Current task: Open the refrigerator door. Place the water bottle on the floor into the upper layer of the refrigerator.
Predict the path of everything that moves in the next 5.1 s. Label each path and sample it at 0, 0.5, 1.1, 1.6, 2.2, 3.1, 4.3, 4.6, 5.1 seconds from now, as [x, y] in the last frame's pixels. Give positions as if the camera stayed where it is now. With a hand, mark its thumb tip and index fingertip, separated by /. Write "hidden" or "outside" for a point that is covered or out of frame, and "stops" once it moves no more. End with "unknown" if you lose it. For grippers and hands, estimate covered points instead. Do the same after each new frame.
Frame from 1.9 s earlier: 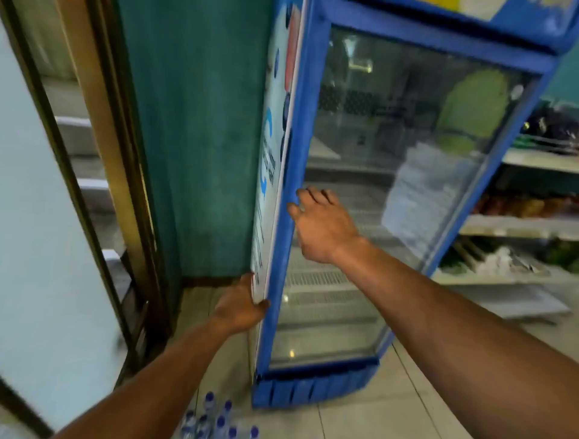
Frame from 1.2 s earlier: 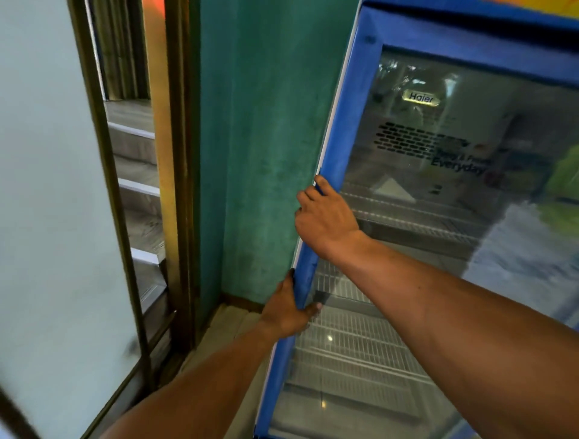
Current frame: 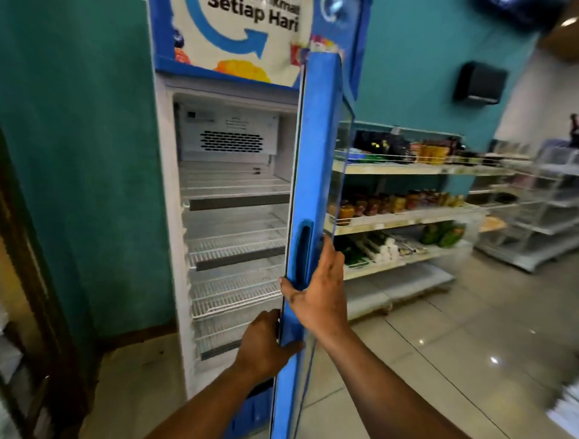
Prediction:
blue-framed glass refrigerator door: [312, 249] [411, 254] [446, 261] [451, 252] [384, 299] stops
small blue-capped water bottle: hidden hidden hidden hidden hidden outside [179, 419] [195, 267] [210, 160]
small blue-capped water bottle: hidden hidden hidden hidden hidden outside [217, 404] [240, 250] [244, 159]
left hand: [309, 342]/[288, 328] [431, 358]/[410, 346] [489, 344]/[466, 337] [471, 351]/[450, 326] [263, 410]/[258, 389] outside [189, 423]/[174, 400] [209, 253]/[187, 232] [218, 152]/[207, 137]
right hand: [283, 279]/[329, 234] [425, 298]/[447, 263] [488, 294]/[506, 269] [488, 305]/[526, 260] [309, 380]/[307, 366] outside [212, 409]/[221, 370] [240, 237]/[252, 221] [242, 150]/[246, 143]

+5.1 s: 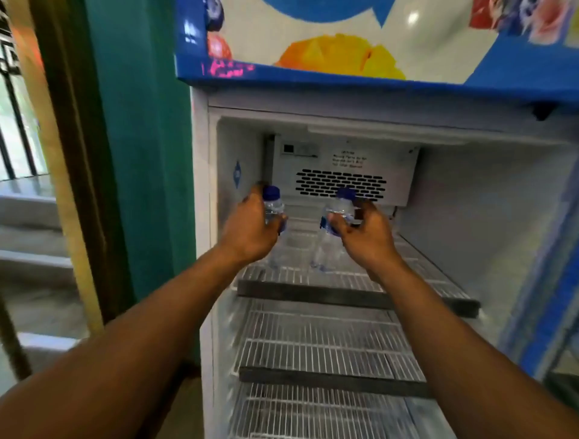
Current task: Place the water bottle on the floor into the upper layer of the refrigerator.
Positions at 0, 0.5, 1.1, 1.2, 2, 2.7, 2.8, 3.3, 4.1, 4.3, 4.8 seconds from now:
small blue-capped water bottle: [333, 229] [315, 233] [311, 231] [311, 231] [308, 229] [304, 228] stops
left hand: [286, 215]/[274, 189] [283, 213]/[275, 194] [285, 243]/[262, 228] [284, 241]/[260, 227] [284, 239]/[259, 225] [280, 249]/[262, 240] [279, 252]/[266, 243] [270, 259]/[263, 250] [271, 265]/[266, 255] [247, 300]/[246, 283] outside
right hand: [332, 213]/[342, 201] [313, 221]/[317, 206] [306, 247]/[312, 225] [305, 247]/[312, 226] [302, 252]/[311, 232] [298, 250]/[311, 232] [296, 247]/[311, 230] [291, 247]/[306, 230] [289, 252]/[310, 234] [287, 261]/[296, 248] outside

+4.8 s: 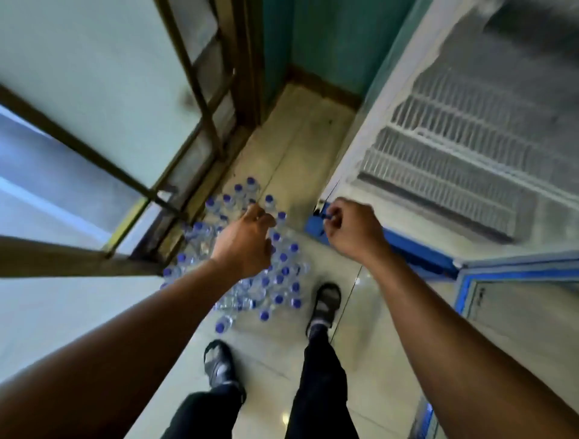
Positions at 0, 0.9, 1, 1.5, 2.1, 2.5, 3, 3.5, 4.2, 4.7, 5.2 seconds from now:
small blue-capped water bottle: [266, 310] [266, 312] [264, 313] [322, 231] hidden hidden hidden hidden hidden hidden hidden
small blue-capped water bottle: [294, 300] [289, 301] [290, 303] [413, 257] hidden hidden hidden hidden hidden hidden hidden
left hand: [269, 241]/[275, 222] [265, 323]/[265, 312] [263, 324]/[265, 310] [329, 242]/[323, 189] unknown
right hand: [329, 221]/[329, 219] [287, 309]/[298, 298] [288, 311]/[298, 299] [383, 249]/[432, 203] unknown

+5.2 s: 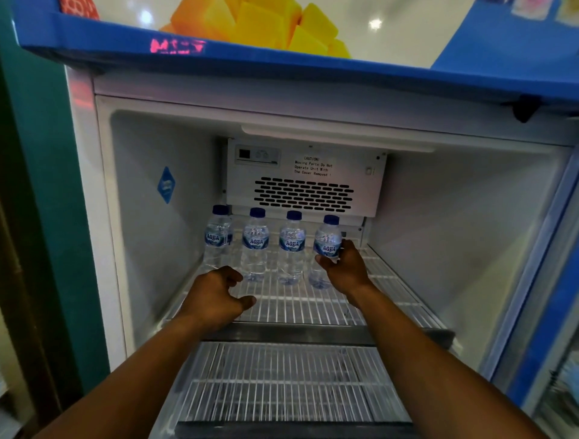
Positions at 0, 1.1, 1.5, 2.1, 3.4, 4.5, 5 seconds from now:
small blue-capped water bottle: hidden hidden hidden outside outside [271, 265] [298, 265]
small blue-capped water bottle: hidden hidden hidden outside outside [369, 273] [361, 258]
left hand: [255, 299]/[241, 275] [248, 291]/[245, 271] outside outside outside [291, 249]/[264, 204] [310, 257]/[293, 224]
right hand: [317, 258]/[330, 244] [323, 269]/[343, 253] outside/[228, 434] outside outside [353, 282]/[366, 249] [350, 268]/[367, 241]

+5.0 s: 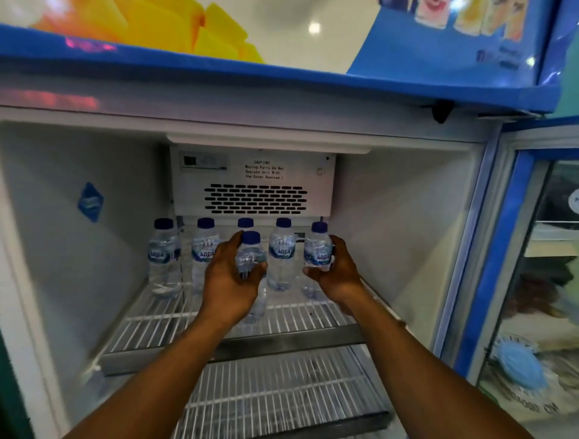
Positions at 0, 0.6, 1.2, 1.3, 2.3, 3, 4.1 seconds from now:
small blue-capped water bottle: [251, 274] [250, 271] [251, 273] [250, 273] [256, 272] [346, 254] [347, 251]
left hand: [263, 265]/[243, 232] [267, 303]/[251, 276] [266, 302]/[251, 276] [266, 302]/[252, 276] [271, 321]/[246, 285] [267, 307]/[255, 286] [258, 300]/[254, 280]
right hand: [305, 271]/[321, 242] [304, 280]/[321, 254] [301, 279]/[318, 250] [302, 278]/[318, 250] [247, 294]/[267, 267] [343, 267]/[350, 252] [341, 281]/[360, 270]

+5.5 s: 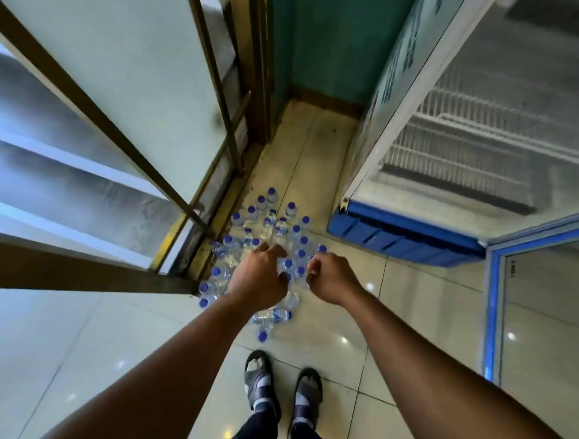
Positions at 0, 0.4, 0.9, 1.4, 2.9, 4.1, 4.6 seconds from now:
left hand: [286, 275]/[286, 255] [250, 336]/[249, 316] [244, 329]/[249, 310] [252, 333]/[253, 314] unknown
right hand: [310, 280]/[309, 280] [274, 339]/[278, 327] [256, 342]/[258, 325] [265, 342]/[270, 322] unknown

